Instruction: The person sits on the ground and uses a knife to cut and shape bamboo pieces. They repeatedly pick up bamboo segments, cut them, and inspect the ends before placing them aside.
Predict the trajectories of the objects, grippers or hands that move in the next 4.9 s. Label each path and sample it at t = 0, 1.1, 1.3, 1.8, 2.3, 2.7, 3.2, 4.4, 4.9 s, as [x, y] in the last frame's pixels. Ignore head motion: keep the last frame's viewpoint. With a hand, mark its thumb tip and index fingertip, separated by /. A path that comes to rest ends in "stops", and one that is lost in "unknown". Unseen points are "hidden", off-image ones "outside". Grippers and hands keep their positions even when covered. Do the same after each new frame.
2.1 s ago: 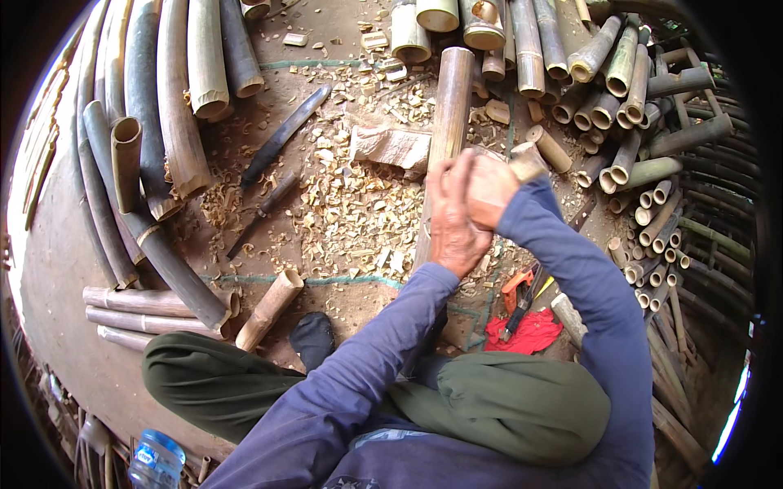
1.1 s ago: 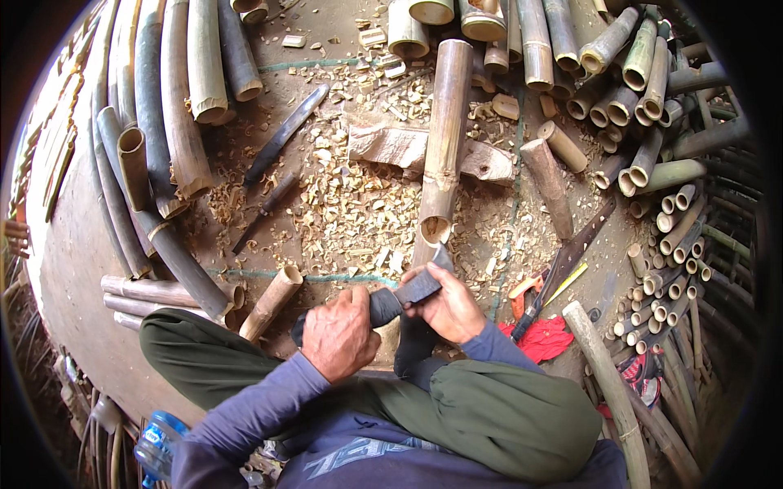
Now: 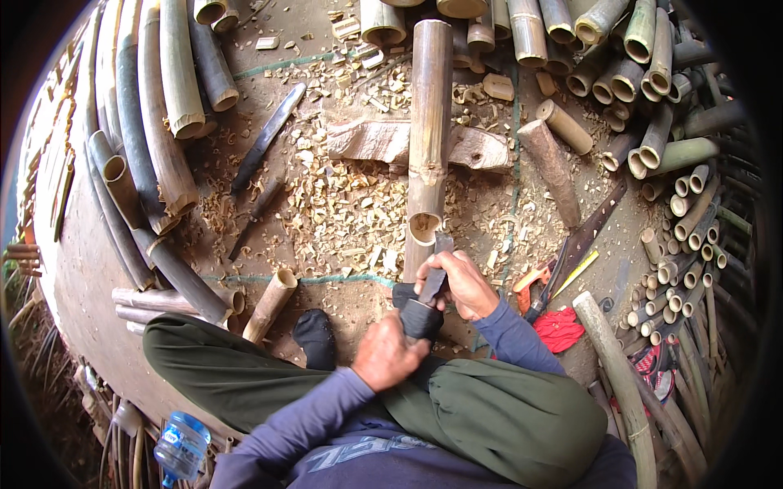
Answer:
curved knife with black-wrapped wooden handle: [426, 306] [372, 264] [376, 254] [386, 250] [380, 269] [450, 293] [424, 252] [466, 207] [468, 249]
left hand: [424, 343]/[399, 323] [350, 296]/[332, 275] [347, 282]/[324, 272] [360, 275]/[346, 263] [343, 297]/[331, 283] [468, 335]/[443, 313] [398, 247]/[388, 254] [478, 219]/[491, 152] [517, 261]/[518, 184]
right hand: [433, 258]/[420, 278] [402, 239]/[384, 243] [410, 229]/[390, 230] [418, 228]/[400, 230] [411, 247]/[391, 256] [445, 251]/[442, 274] [432, 223]/[415, 224] [474, 206]/[469, 185] [507, 257]/[493, 234]

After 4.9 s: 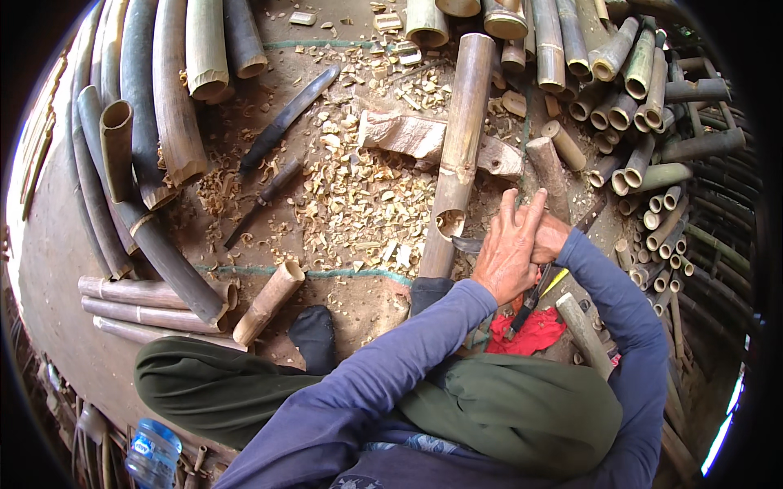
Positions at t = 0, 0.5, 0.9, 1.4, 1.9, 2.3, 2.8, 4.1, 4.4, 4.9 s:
curved knife with black-wrapped wooden handle: [480, 248] [482, 304] [476, 289] [462, 236] [469, 233] [543, 271] [546, 302] [471, 272] [462, 259] [464, 291]
dark bamboo pole with side peg: [138, 220] [138, 220] [138, 220] [129, 208] [199, 179] [513, 279] [521, 294] [485, 305] [348, 144] [319, 160]
left hand: [527, 259]/[538, 190] [470, 301]/[515, 257] [369, 148]/[345, 110] [201, 251]/[179, 259] [339, 338]/[339, 282] [485, 372]/[484, 336] [492, 387]/[497, 358] [462, 404]/[473, 352] [362, 243]/[318, 210] [446, 338]/[424, 283]
right hand: [510, 257]/[498, 236] [459, 286]/[455, 274] [481, 257]/[474, 260] [457, 256]/[472, 244] [456, 255]/[474, 241] [533, 268]/[551, 247] [540, 307]/[553, 286] [487, 278]/[497, 265] [452, 274]/[472, 255] [467, 308]/[464, 264]

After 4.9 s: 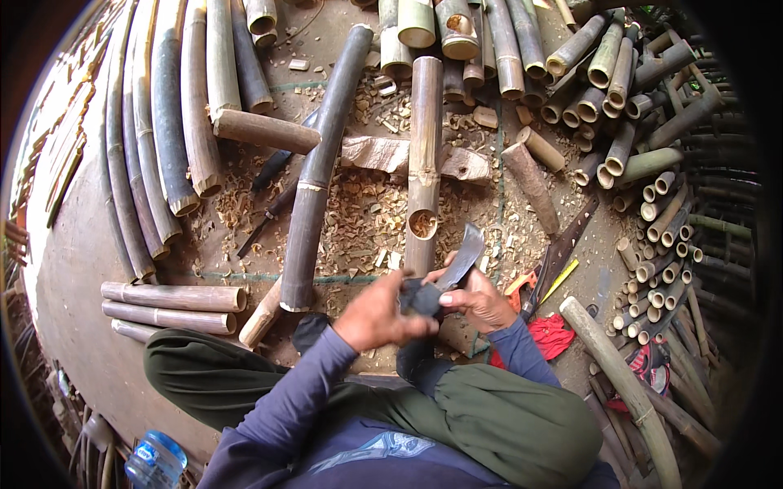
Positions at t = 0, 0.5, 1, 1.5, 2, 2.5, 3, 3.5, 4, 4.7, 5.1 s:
curved knife with black-wrapped wooden handle: [443, 281] [386, 244] [435, 288] [393, 240] [450, 264] [458, 222] [438, 204] [444, 234] [432, 242] [381, 254] [389, 269]
left hand: [428, 327]/[408, 280] [345, 251]/[344, 241] [447, 325]/[419, 305] [353, 260]/[346, 250] [449, 344]/[448, 318] [492, 239]/[528, 205] [474, 211]/[485, 155] [498, 251]/[495, 180] [440, 299]/[451, 227] [359, 294]/[349, 287] [379, 307]/[365, 286]
right hand: [446, 296]/[445, 260] [411, 236]/[389, 243] [432, 256]/[429, 277] [416, 225]/[396, 230] [439, 278]/[429, 273] [482, 236]/[479, 219] [463, 207]/[459, 185] [478, 245]/[461, 227] [436, 256]/[418, 252] [407, 237]/[390, 251] [401, 245]/[390, 257]

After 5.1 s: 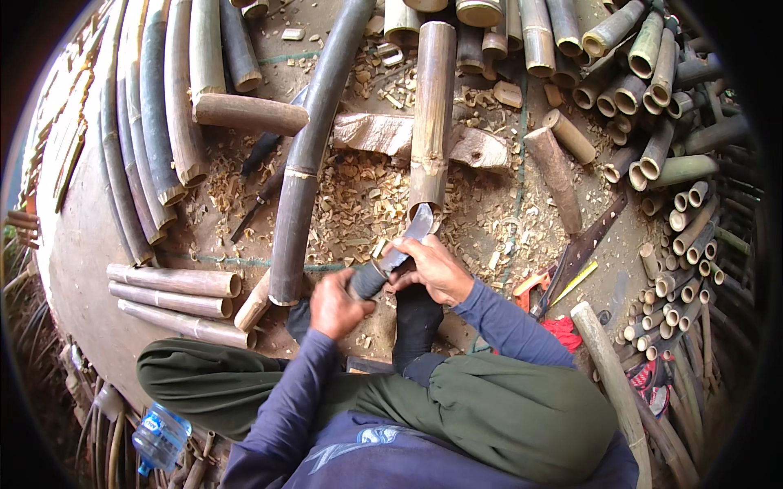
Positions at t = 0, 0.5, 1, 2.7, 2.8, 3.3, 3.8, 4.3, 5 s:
curved knife with black-wrapped wooden handle: [382, 268] [412, 273] [453, 219] [483, 254] [485, 264] stops
chisel with dark round handle: [259, 202] [259, 202] [259, 202] [249, 214] [250, 216] [268, 212] [342, 211] [362, 207] hidden
thick wooden club mallet: [555, 178] [555, 178] [555, 178] [555, 178] [555, 178] [541, 169] [548, 208] [319, 210] [324, 299]
left hand: [373, 303]/[360, 279] [389, 313]/[368, 293] [492, 251]/[538, 214] [274, 181]/[269, 171] [270, 181]/[264, 171] [195, 162]/[233, 143] [335, 168]/[333, 171] [362, 162]/[371, 172] [423, 197]/[412, 169]
right hand: [397, 240]/[386, 252] [413, 255]/[386, 261] [483, 230]/[492, 221] [492, 240]/[514, 232] [502, 232]/[526, 223] [548, 202]/[568, 187] [564, 247]/[534, 201] [426, 276]/[381, 117] [439, 281]/[321, 214]

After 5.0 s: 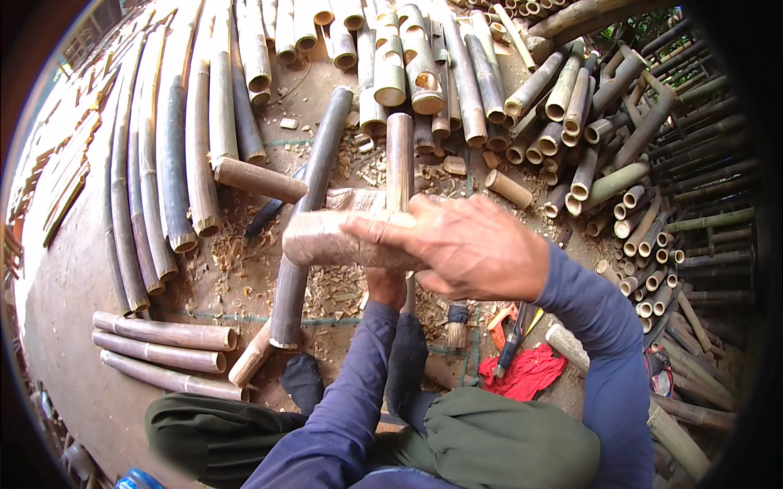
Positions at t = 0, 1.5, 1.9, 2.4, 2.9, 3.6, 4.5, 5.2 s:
chisel with dark round handle: hidden [355, 268] [387, 273] [422, 278] [452, 283] [456, 232] [429, 241] [225, 293]
thick wooden club mallet: [365, 241] [332, 237] [355, 265] [410, 234] [575, 307] [536, 295] [495, 246] [509, 319]
left hand: [401, 246]/[390, 228] [386, 257]/[388, 253] [389, 258]/[384, 237] [462, 275]/[454, 262] [476, 295]/[464, 284] [473, 246]/[459, 243] [451, 233]/[435, 243] [304, 275]/[273, 264]
right hand: [426, 269]/[352, 212] [420, 268]/[351, 218] [432, 275]/[352, 232] [465, 278]/[429, 199] [518, 335]/[559, 292] [500, 329]/[548, 287] [490, 299]/[524, 226] [488, 344]/[519, 300]

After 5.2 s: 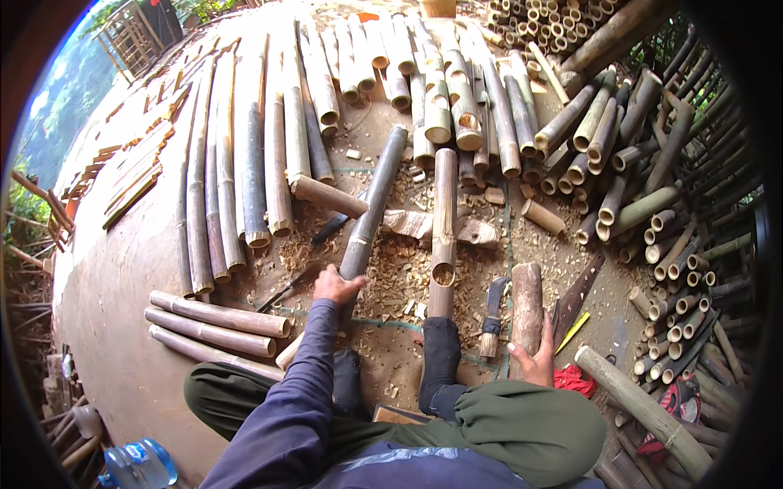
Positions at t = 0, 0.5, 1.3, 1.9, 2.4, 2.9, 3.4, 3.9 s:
dark bamboo pole with side peg: [366, 230] [424, 267] [474, 283] [468, 282] [474, 280] [466, 280] [410, 186] [280, 140]
brown bamboo tube with carved round hole: [444, 237] [444, 237] [444, 237] [444, 237] [444, 237] [444, 237] [312, 152] [212, 112]
thick wooden club mallet: [527, 315] [576, 325] [589, 328] [478, 255] [460, 242] [480, 250] hidden hidden
left hand: [357, 280]/[331, 270] [448, 358]/[437, 332] [486, 376]/[485, 352] [478, 371]/[477, 341] [479, 369]/[473, 333] [474, 364]/[473, 336] [409, 286]/[384, 252] [258, 209]/[239, 188]
right hand: [512, 346]/[544, 310] [565, 352]/[603, 309] [583, 351]/[617, 310] [518, 282]/[529, 227] [509, 271]/[509, 216] [505, 290]/[519, 250] [522, 369]/[542, 356] [508, 374]/[523, 368]

